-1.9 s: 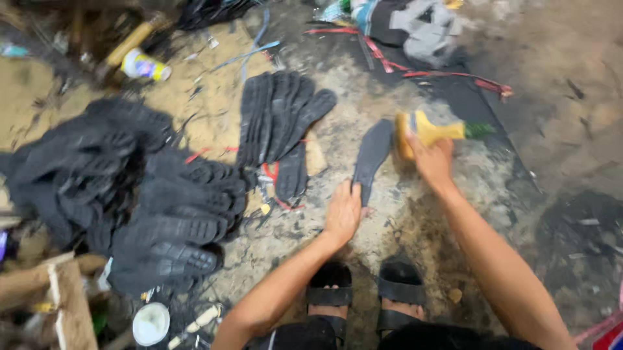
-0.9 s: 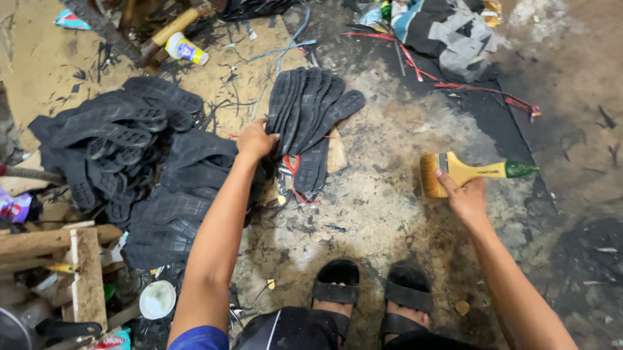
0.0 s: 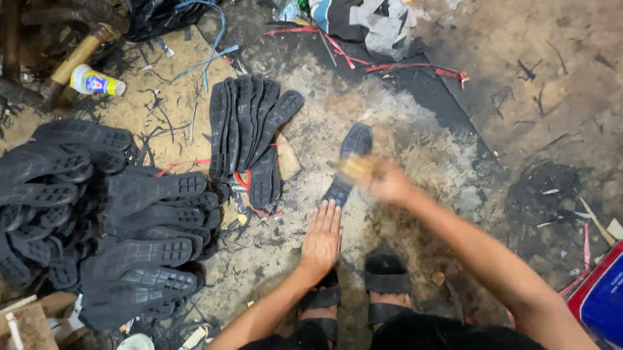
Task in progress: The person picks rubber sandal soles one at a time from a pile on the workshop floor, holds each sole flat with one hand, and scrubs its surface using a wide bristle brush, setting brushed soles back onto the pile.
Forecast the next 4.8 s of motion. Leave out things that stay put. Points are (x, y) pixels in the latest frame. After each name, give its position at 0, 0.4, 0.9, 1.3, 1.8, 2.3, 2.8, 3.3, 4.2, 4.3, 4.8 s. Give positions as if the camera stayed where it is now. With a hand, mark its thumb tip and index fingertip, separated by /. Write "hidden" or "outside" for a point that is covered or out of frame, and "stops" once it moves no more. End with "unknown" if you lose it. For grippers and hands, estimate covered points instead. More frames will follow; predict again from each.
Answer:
wide yellow bristle brush: (358, 169) (367, 119) (349, 171) (418, 125) (472, 140) (381, 126) (425, 111) (471, 141) (412, 155) (416, 151) (426, 141)
black rubber sole: (349, 165) (347, 169) (350, 158) (351, 163) (361, 148) (347, 175) (350, 168) (223, 118) (354, 188) (382, 183) (361, 157)
left hand: (342, 231)/(337, 207) (339, 229)/(336, 205) (338, 229)/(336, 205) (360, 157)/(344, 134) (348, 175)/(333, 152) (339, 238)/(340, 214) (344, 220)/(334, 199) (216, 143)/(199, 133) (352, 207)/(344, 176) (372, 216)/(354, 177) (349, 217)/(341, 195)
right hand: (353, 181)/(351, 171) (349, 147)/(352, 139) (353, 159)/(340, 150) (396, 119)/(404, 118) (450, 129)/(456, 125) (366, 133)/(366, 127) (403, 110)/(411, 117) (450, 134)/(457, 129) (397, 149)/(400, 145) (395, 151)/(397, 147) (401, 141)/(407, 135)

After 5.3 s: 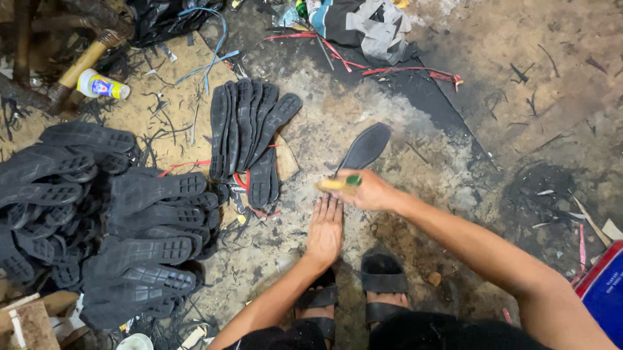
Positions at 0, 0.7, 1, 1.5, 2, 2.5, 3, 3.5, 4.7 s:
wide yellow bristle brush: (337, 184) (359, 160) (419, 131) (425, 143) (404, 153) (423, 149) (369, 142) (346, 174) (462, 144)
black rubber sole: (361, 156) (357, 161) (357, 160) (209, 172) (151, 201) stops
black rubber sole: (219, 130) (219, 130) (219, 130) (219, 130) (219, 124) (350, 160) (346, 166) (349, 159) (354, 159)
left hand: (336, 223)/(336, 200) (338, 222)/(338, 198) (347, 205)/(340, 183) (214, 210)/(217, 196) (233, 147)/(210, 134) (343, 201)/(336, 172) (332, 226)/(331, 202) (331, 226)/(331, 202) (341, 185)/(327, 162)
right hand: (346, 173)/(347, 161) (354, 162)/(354, 151) (399, 125)/(406, 133) (407, 140)/(419, 132) (384, 155)/(390, 153) (402, 149)/(409, 159) (359, 156)/(365, 151) (345, 179)/(337, 168) (443, 134)/(456, 134)

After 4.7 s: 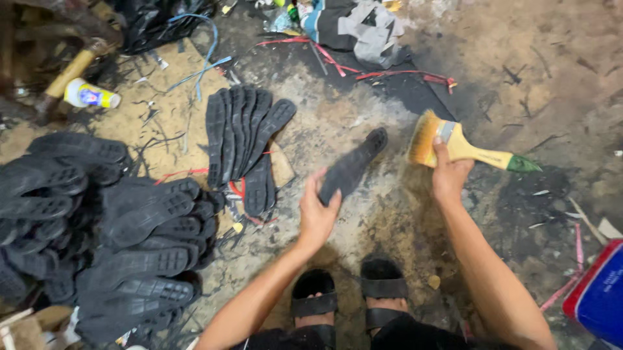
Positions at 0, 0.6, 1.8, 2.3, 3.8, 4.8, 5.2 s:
wide yellow bristle brush: (458, 148) (350, 174) (453, 146) (449, 138) (344, 215) (435, 148) (396, 160)
black rubber sole: (351, 166) (342, 185) (225, 134) (344, 195) (359, 175) (249, 160) (143, 196)
left hand: (338, 192)/(324, 170) (335, 250)/(335, 225) (217, 163)/(208, 152) (338, 220)/(346, 200) (339, 246)/(337, 218) (245, 207)/(249, 190) (214, 174)/(207, 164)
right hand: (438, 139)/(451, 138) (340, 187)/(335, 174) (433, 140)/(453, 140) (432, 133)/(447, 124) (356, 200)/(351, 185) (414, 145)/(420, 139) (377, 162)/(382, 159)

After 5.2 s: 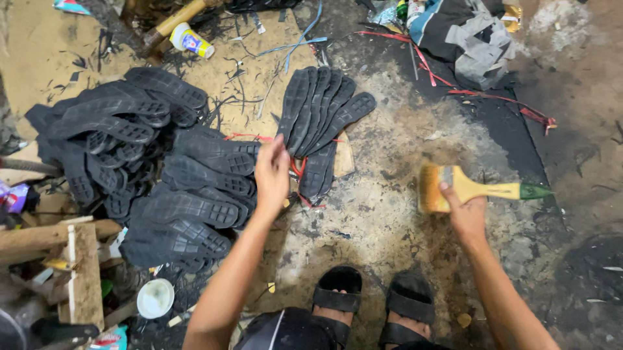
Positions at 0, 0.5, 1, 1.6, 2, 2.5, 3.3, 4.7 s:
wide yellow bristle brush: (465, 190) (442, 208) (472, 209) (405, 180) (432, 136) (491, 217) (418, 187) (506, 207)
black rubber sole: (293, 107) (320, 118) (416, 182) (413, 175) (408, 183) (418, 174) (423, 194) (430, 180)
left hand: (285, 151)/(280, 140) (330, 142)/(309, 118) (391, 238)/(394, 215) (381, 246)/(389, 231) (378, 237)/(385, 230) (436, 153)/(428, 138) (380, 261)/(394, 237) (406, 199)/(407, 195)
right hand: (444, 187)/(448, 185) (432, 216)/(444, 207) (442, 210)/(439, 208) (406, 174)/(403, 169) (424, 155)/(420, 149) (471, 205)/(473, 204) (401, 200)/(401, 189) (491, 193)/(497, 189)

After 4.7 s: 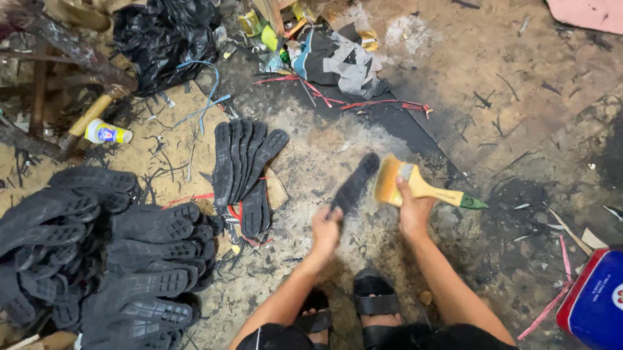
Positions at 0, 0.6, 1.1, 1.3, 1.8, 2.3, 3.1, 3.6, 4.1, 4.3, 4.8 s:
wide yellow bristle brush: (416, 188) (421, 176) (338, 192) (384, 156) (358, 200) (335, 177) (404, 177) (392, 181) (395, 209) (400, 202) (393, 203)
black rubber sole: (353, 186) (344, 195) (317, 222) (322, 226) (334, 183) (334, 182) (308, 171) (153, 227) stops
black rubber sole: (222, 163) (222, 163) (222, 163) (222, 163) (222, 163) (222, 163) (222, 163) (222, 163) (232, 153) (253, 138) (339, 196)
left hand: (341, 209)/(341, 205) (334, 231)/(346, 206) (312, 243)/(312, 232) (316, 237)/(320, 222) (330, 248)/(329, 227) (329, 246)/(330, 230) (290, 203)/(290, 192) (227, 190)/(225, 180) (237, 121)/(213, 115) (255, 109)/(246, 103) (332, 248)/(323, 225)
right hand: (400, 180)/(405, 176) (408, 169)/(420, 163) (334, 201)/(341, 192) (363, 158)/(370, 156) (348, 195)/(354, 186) (333, 181)/(328, 174) (386, 175)/(392, 170) (375, 181)/(382, 174) (377, 209)/(381, 205) (382, 200)/(387, 200) (367, 209)/(371, 205)

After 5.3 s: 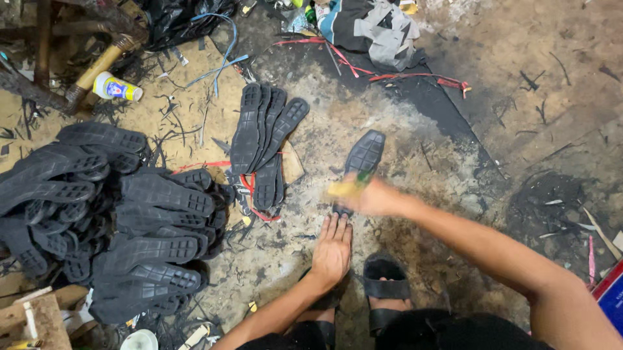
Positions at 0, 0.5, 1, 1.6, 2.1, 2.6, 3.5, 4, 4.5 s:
wide yellow bristle brush: (347, 189) (359, 149) (377, 129) (430, 164) (394, 174) (348, 185) (444, 163) (466, 154) (472, 154)
black rubber sole: (358, 170) (356, 175) (354, 177) (362, 174) (354, 170) (355, 166) (346, 155) (350, 162) (210, 103)
left hand: (348, 245)/(348, 224) (350, 243)/(349, 222) (350, 239)/(349, 219) (379, 158)/(365, 142) (335, 226)/(333, 197) (340, 237)/(344, 216) (327, 167)/(328, 169) (341, 191)/(356, 164) (172, 145)/(172, 131)
right hand: (349, 178)/(353, 167) (351, 159)/(350, 156) (352, 168)/(345, 157) (409, 155)/(419, 153) (374, 177)/(381, 166) (345, 175)/(337, 162) (422, 155)/(431, 152) (445, 145)/(462, 138) (448, 144)/(467, 134)

